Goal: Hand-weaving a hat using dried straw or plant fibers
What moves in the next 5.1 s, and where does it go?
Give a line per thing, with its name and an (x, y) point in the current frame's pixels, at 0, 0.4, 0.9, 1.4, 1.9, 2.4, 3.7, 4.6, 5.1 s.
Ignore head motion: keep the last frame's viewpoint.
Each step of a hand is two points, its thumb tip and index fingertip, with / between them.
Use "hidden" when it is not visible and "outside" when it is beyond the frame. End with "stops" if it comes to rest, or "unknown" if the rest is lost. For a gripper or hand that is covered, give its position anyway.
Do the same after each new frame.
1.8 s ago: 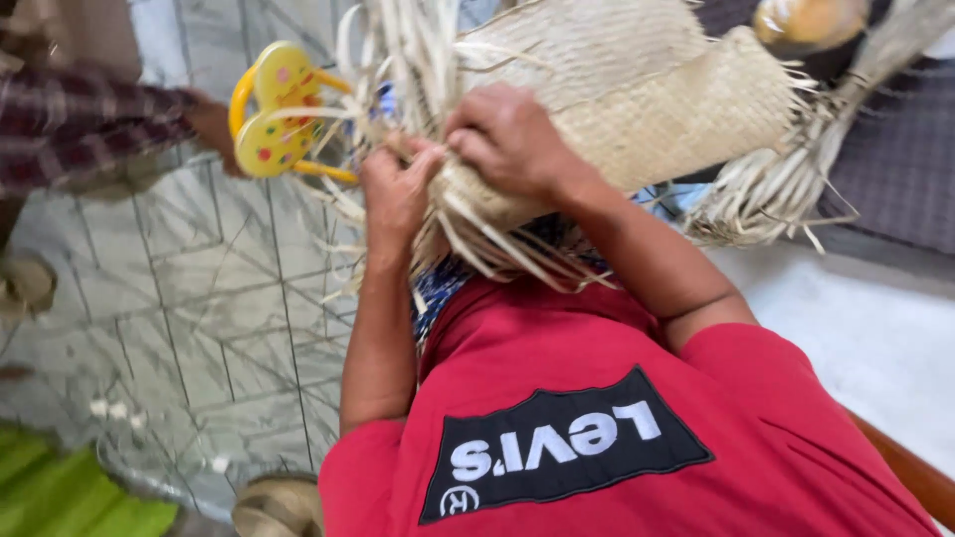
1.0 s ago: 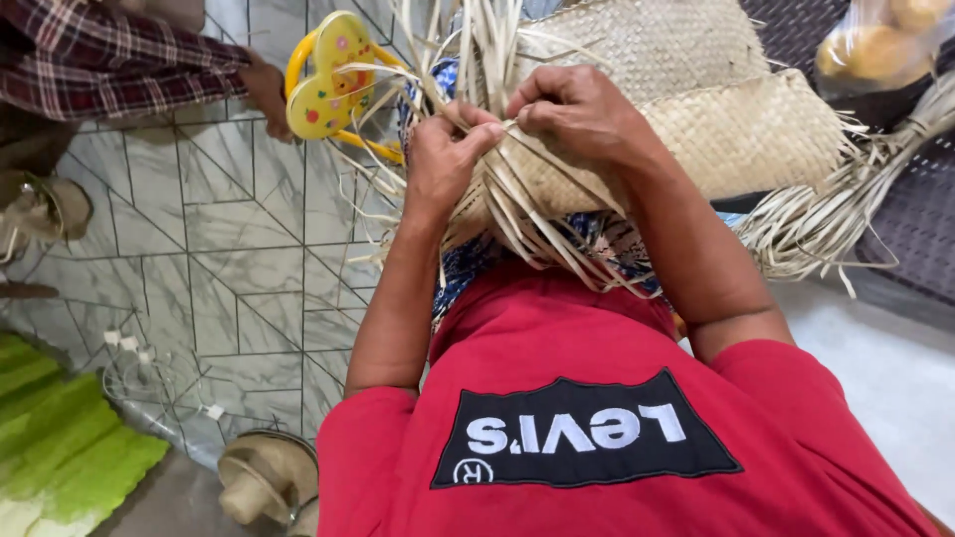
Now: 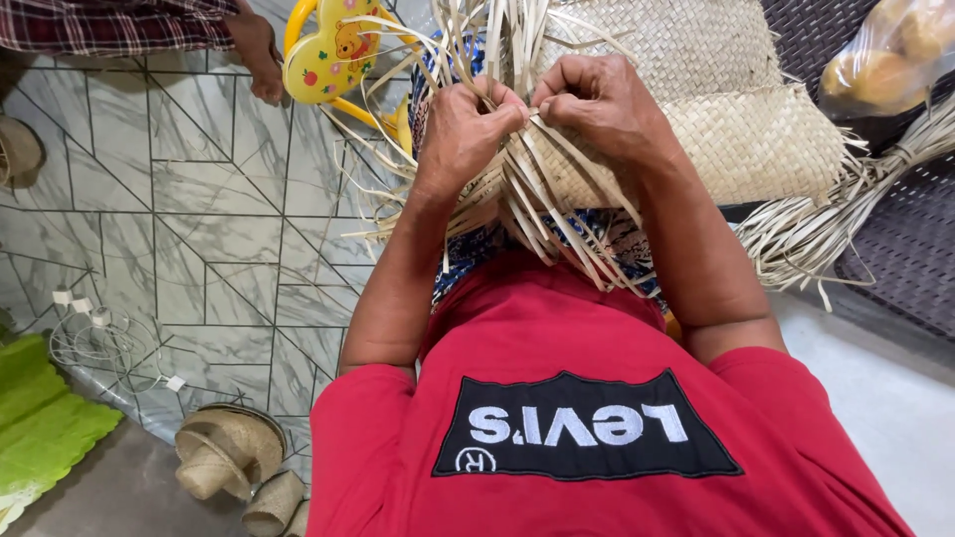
left hand: (519, 116)/(516, 116) (519, 111)/(516, 109) (525, 113)/(540, 112) (523, 125)/(534, 122) (510, 102)/(506, 93) (347, 32)/(190, 13) (548, 94)/(539, 103) (500, 116)/(517, 102) (478, 135)/(491, 106)
right hand: (543, 113)/(538, 110) (542, 101)/(540, 113) (556, 98)/(551, 104) (545, 106)/(550, 114) (544, 99)/(552, 111) (552, 93)/(558, 108) (554, 101)/(553, 109) (557, 100)/(552, 102) (563, 99)/(561, 107)

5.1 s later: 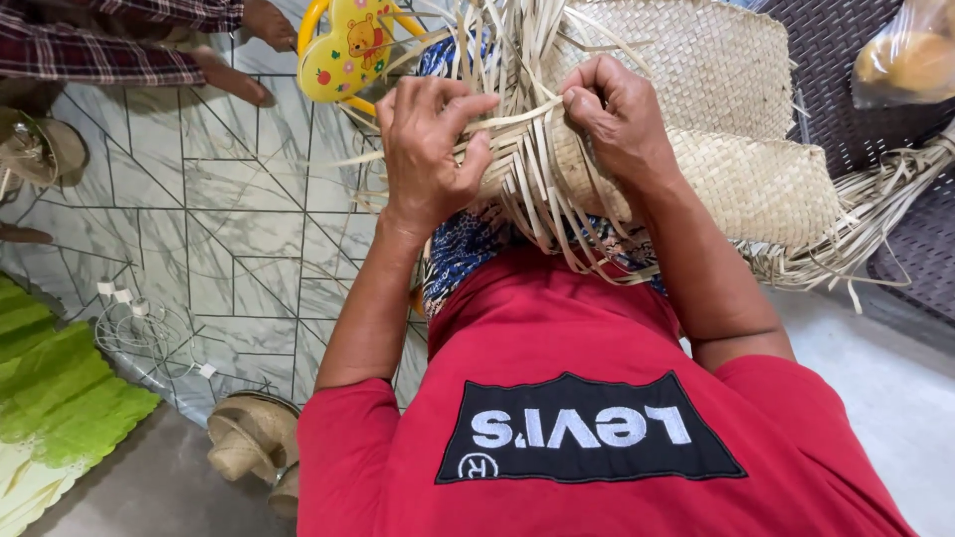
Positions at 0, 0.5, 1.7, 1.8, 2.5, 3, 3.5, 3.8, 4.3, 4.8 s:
left hand: (479, 134)/(492, 104) (528, 125)/(519, 130) (540, 116)/(527, 134) (538, 114)/(526, 132) (533, 107)/(539, 107) (534, 102)/(540, 99) (545, 115)/(546, 108) (556, 129)/(550, 120) (541, 123)/(547, 122) (545, 129)/(545, 120)
right hand: (567, 95)/(565, 103) (562, 106)/(562, 109) (583, 83)/(560, 93) (591, 80)/(566, 86) (548, 108)/(585, 117) (554, 123)/(594, 116) (547, 79)/(557, 87) (524, 79)/(538, 82) (599, 43)/(579, 45) (561, 108)/(575, 112)

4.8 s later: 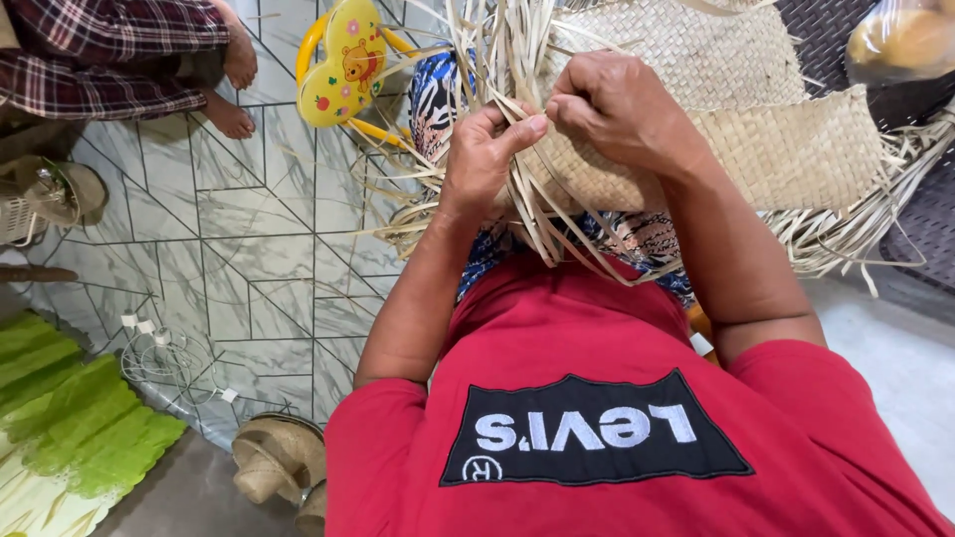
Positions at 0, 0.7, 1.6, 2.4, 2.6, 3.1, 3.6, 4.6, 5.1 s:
partly woven straw hat: (642, 116) (640, 115) (620, 109) (614, 115) (610, 112) (611, 113) (606, 124) (603, 116) (594, 119)
left hand: (538, 128)/(538, 119) (523, 136)/(519, 137) (515, 98)/(508, 108) (512, 108)/(506, 108) (513, 101)/(508, 101) (512, 116)/(520, 113) (514, 118)/(513, 128) (526, 114)/(525, 108) (531, 112)/(533, 107)
right hand: (552, 106)/(567, 110) (544, 111)/(558, 115) (514, 92)/(526, 96) (527, 88)/(535, 99) (520, 85)/(528, 91) (521, 100)/(535, 64) (509, 89)/(525, 95) (601, 164)/(587, 154) (537, 107)/(564, 115)

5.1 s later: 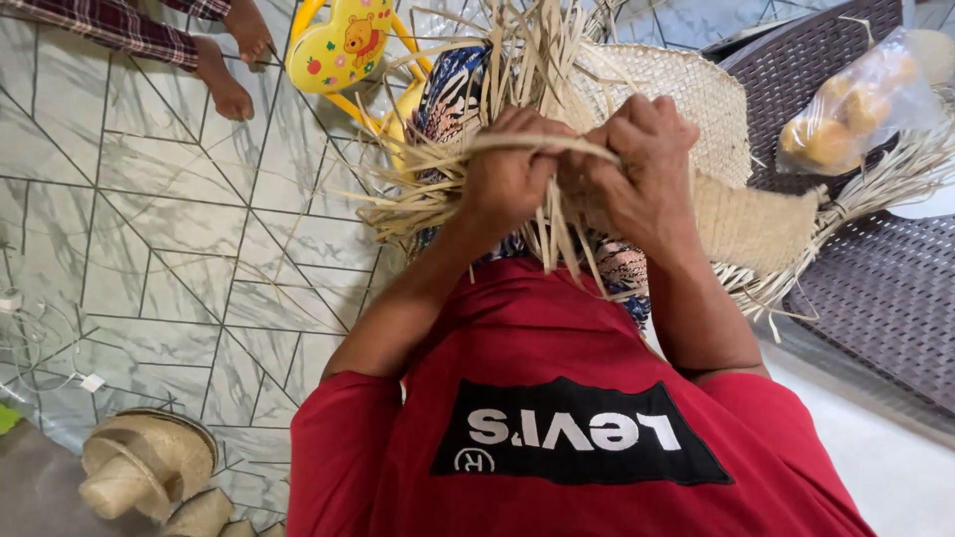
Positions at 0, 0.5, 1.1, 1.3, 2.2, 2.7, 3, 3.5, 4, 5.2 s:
partly woven straw hat: (619, 164) (626, 160) (627, 155) (628, 154) (630, 159) (646, 155) (649, 153) (663, 176) (652, 137) (475, 62)
left hand: (562, 146)/(565, 142) (556, 152)/(552, 155) (560, 140)/(546, 147) (556, 133)/(544, 142) (562, 124)/(565, 131) (573, 148)/(568, 136) (579, 125)/(568, 126) (599, 151)/(587, 153) (515, 118)/(513, 113) (375, 107)/(367, 90)
right hand: (574, 142)/(590, 155) (593, 101)/(593, 113) (563, 103)/(585, 117) (589, 95)/(591, 112) (582, 166)/(594, 154) (576, 96)/(583, 88) (610, 125)/(609, 67) (559, 242)/(595, 159) (946, 168)/(937, 153) (581, 113)/(584, 94)

